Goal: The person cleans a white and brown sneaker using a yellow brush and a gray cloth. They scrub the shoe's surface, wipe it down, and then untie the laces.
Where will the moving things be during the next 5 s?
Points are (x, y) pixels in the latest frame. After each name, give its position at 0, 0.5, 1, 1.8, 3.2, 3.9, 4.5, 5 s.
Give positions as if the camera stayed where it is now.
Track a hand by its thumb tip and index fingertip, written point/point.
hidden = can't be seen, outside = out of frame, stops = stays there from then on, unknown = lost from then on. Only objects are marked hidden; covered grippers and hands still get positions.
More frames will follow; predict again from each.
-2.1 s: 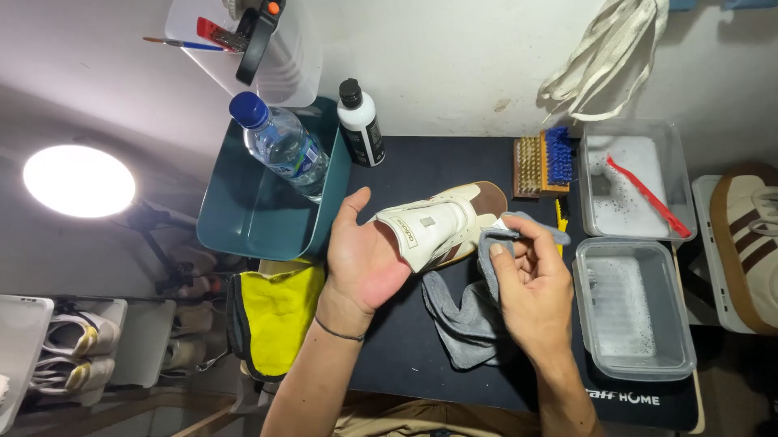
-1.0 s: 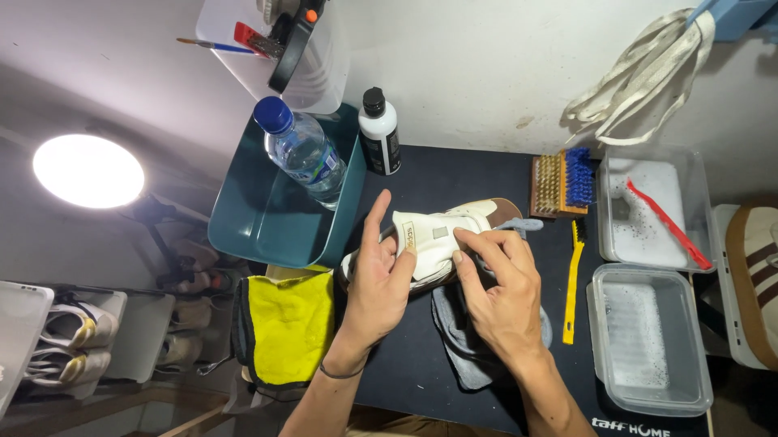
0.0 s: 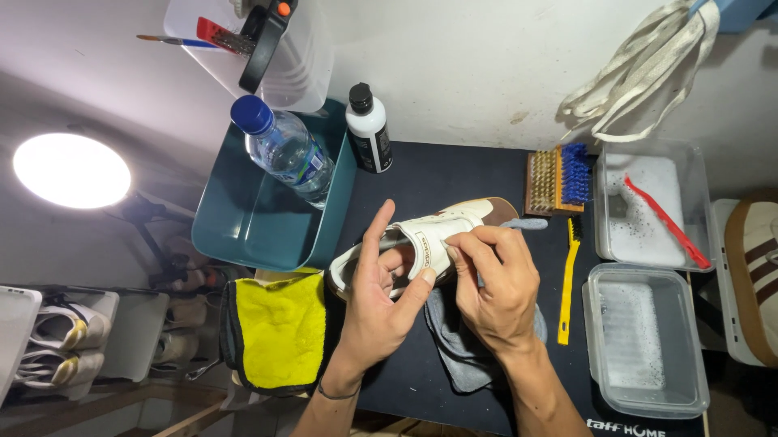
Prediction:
white and brown sneaker without laces: (428, 244) (435, 247) (434, 245) (443, 246) (443, 282) (445, 303) (450, 302) (455, 303)
gray cloth: (459, 336) (461, 331) (460, 327) (476, 302) (455, 177) stops
yellow brush: (568, 282) (568, 282) (568, 282) (568, 282) (576, 239) (574, 303) (644, 335) (630, 330)
left hand: (429, 273)/(389, 204) (421, 253)/(386, 193) (412, 265)/(367, 206) (416, 215)/(468, 217) (445, 297)/(448, 285) (442, 296)/(452, 319) (452, 314)/(449, 288) (451, 311)/(452, 286)
right hand: (455, 243)/(452, 241) (486, 244)/(483, 244) (483, 251)/(480, 243) (497, 321)/(485, 288) (548, 280)/(544, 246) (571, 318)/(558, 272) (650, 326)/(636, 309) (642, 329)/(628, 312)

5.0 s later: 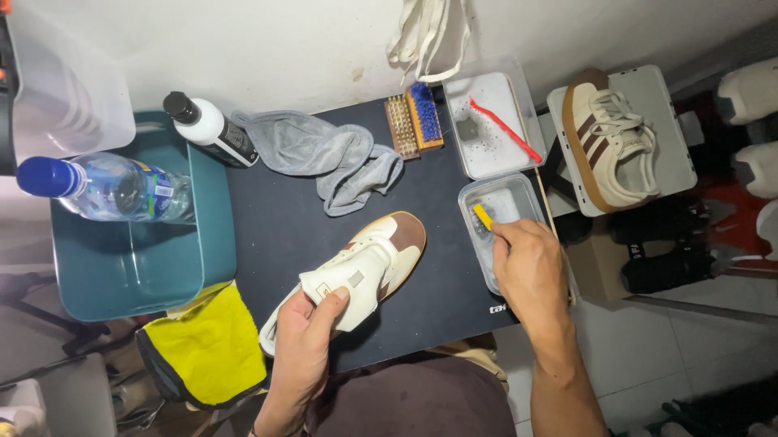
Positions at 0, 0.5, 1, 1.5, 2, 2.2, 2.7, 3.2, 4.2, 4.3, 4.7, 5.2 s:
white and brown sneaker without laces: (350, 279) (337, 282) stops
yellow brush: (501, 238) (525, 253) (416, 259) (396, 249) (403, 241) (409, 235) (409, 241) (393, 252) (408, 229) (392, 242) (395, 245) (409, 225)
left hand: (344, 290)/(346, 263) (336, 292)/(338, 264) (337, 294)/(345, 279) (344, 304)/(332, 335) (340, 302)/(338, 330) (342, 304)/(355, 304) (342, 306)/(343, 327) (344, 306)/(336, 335) (346, 305)/(362, 299) (346, 304)/(361, 307) (346, 305)/(361, 305) (347, 307)/(360, 290)
right hand: (502, 238)/(492, 227) (503, 239)/(494, 227) (394, 267)/(397, 272) (368, 262)/(370, 268) (373, 256)/(376, 262) (380, 244)/(382, 255) (379, 253)/(381, 262) (364, 269)/(365, 273) (380, 237)/(380, 251) (367, 254)/(367, 264) (366, 264)/(367, 271) (381, 233)/(381, 245)

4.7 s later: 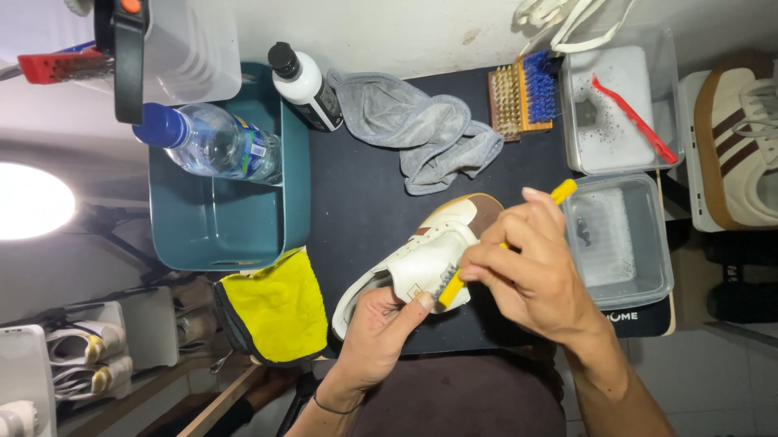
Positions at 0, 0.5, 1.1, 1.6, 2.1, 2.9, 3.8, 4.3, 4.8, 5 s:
yellow brush: (504, 244) (524, 222) (521, 217) (503, 234) (525, 226) (518, 224) (530, 231) (648, 252) (617, 272) (617, 272)
left hand: (432, 297)/(445, 298) (433, 299)/(444, 282) (434, 299)/(446, 291) (435, 298)/(448, 298) (433, 300)/(448, 299) (433, 299)/(447, 287) (438, 302)/(452, 296) (433, 303)/(433, 259) (379, 241)/(443, 237) (380, 233)/(447, 234)
right hand: (466, 259)/(466, 266) (487, 227)/(484, 240) (479, 228)/(481, 235) (468, 252)/(467, 256) (488, 230)/(487, 245) (481, 231)/(479, 242) (494, 234)/(490, 248) (642, 252)/(643, 244) (538, 186)/(528, 179) (480, 162)/(466, 133)

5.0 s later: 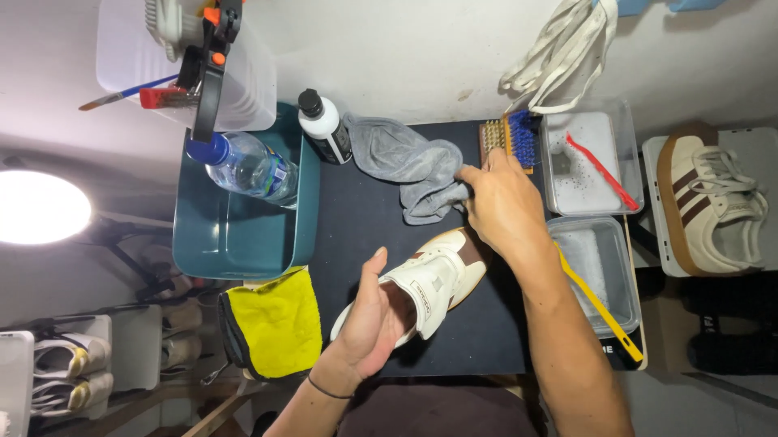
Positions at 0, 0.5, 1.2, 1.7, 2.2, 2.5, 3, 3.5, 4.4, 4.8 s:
white and brown sneaker without laces: (422, 283) (397, 291) (386, 319) (399, 286) (392, 293) (396, 283) (404, 266) (401, 269) stops
gray cloth: (411, 165) (488, 211) (422, 238) (436, 225) (429, 222) (436, 211) (441, 194) (430, 203) (434, 215) (431, 200)
left hand: (384, 250)/(442, 257) (359, 282)/(400, 268) (353, 271)/(416, 247) (353, 263)/(415, 249) (352, 263)/(408, 240) (350, 262)/(400, 238) (346, 260)/(404, 238) (364, 258)/(397, 235) (372, 242)/(398, 245) (371, 261)/(413, 238)
right hand: (473, 198)/(461, 173) (494, 252)/(503, 232) (410, 304)/(401, 283) (478, 246)/(474, 281) (428, 264)/(410, 238) (430, 248)/(428, 242) (464, 205)/(462, 209) (408, 217)/(413, 216) (398, 227)/(401, 212) (438, 181)/(436, 183)

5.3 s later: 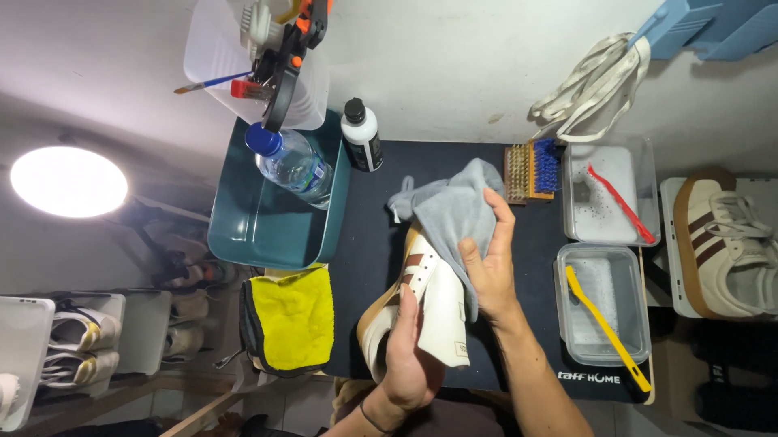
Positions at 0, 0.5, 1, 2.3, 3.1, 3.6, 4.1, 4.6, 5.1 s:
white and brown sneaker without laces: (423, 295) (418, 288) (419, 278) (416, 289) (417, 249) (402, 283) (417, 280) (419, 246) (407, 241)
gray cloth: (456, 216) (461, 213) (508, 214) (461, 226) (566, 289) (447, 228) (463, 232) (474, 271) (454, 220)
left hand: (404, 286)/(442, 254) (413, 293)/(415, 267) (413, 283)/(431, 257) (388, 251)/(440, 230) (349, 243)/(424, 224) (352, 243)/(429, 221) (375, 241)/(443, 221) (369, 228)/(438, 211) (366, 218)/(430, 206)
right hand: (465, 241)/(487, 194) (505, 201)/(488, 190) (573, 216)/(540, 212) (458, 269)/(461, 241) (539, 293)/(533, 247) (449, 283)/(430, 254) (454, 270)/(454, 259) (521, 262)/(480, 247) (443, 253)/(434, 278)

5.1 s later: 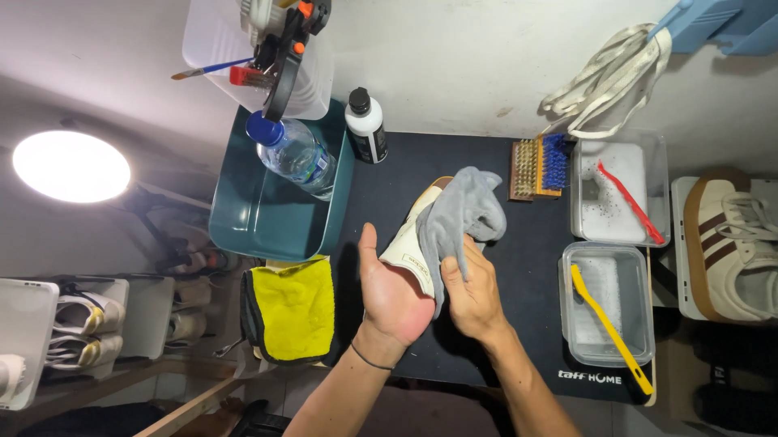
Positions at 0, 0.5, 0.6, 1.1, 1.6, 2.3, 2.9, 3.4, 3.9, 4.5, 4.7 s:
white and brown sneaker without laces: (411, 240) (411, 241) (413, 242) (411, 241) (423, 222) (408, 259) (427, 245) (424, 249) (426, 261) stops
gray cloth: (459, 221) (483, 285) (501, 289) (458, 268) (468, 294) (468, 260) (482, 234) (517, 237) (450, 205) (474, 157) (443, 148)
left hand: (369, 217)/(436, 205) (362, 218)/(430, 206) (362, 218)/(429, 205) (369, 231)/(430, 215) (371, 229)/(427, 217) (371, 290)/(381, 251) (416, 286)/(406, 254) (418, 276)/(423, 253) (415, 272)/(425, 263) (402, 287)/(418, 277) (415, 290)/(416, 282)
right hand: (447, 254)/(437, 279) (506, 286)/(482, 317) (513, 288)/(491, 313) (466, 300)/(466, 336) (531, 297)/(483, 268) (483, 305)/(471, 295) (466, 273)/(479, 284) (499, 241)/(505, 243) (447, 234)/(471, 259) (483, 153)/(471, 144) (429, 165)/(463, 186)

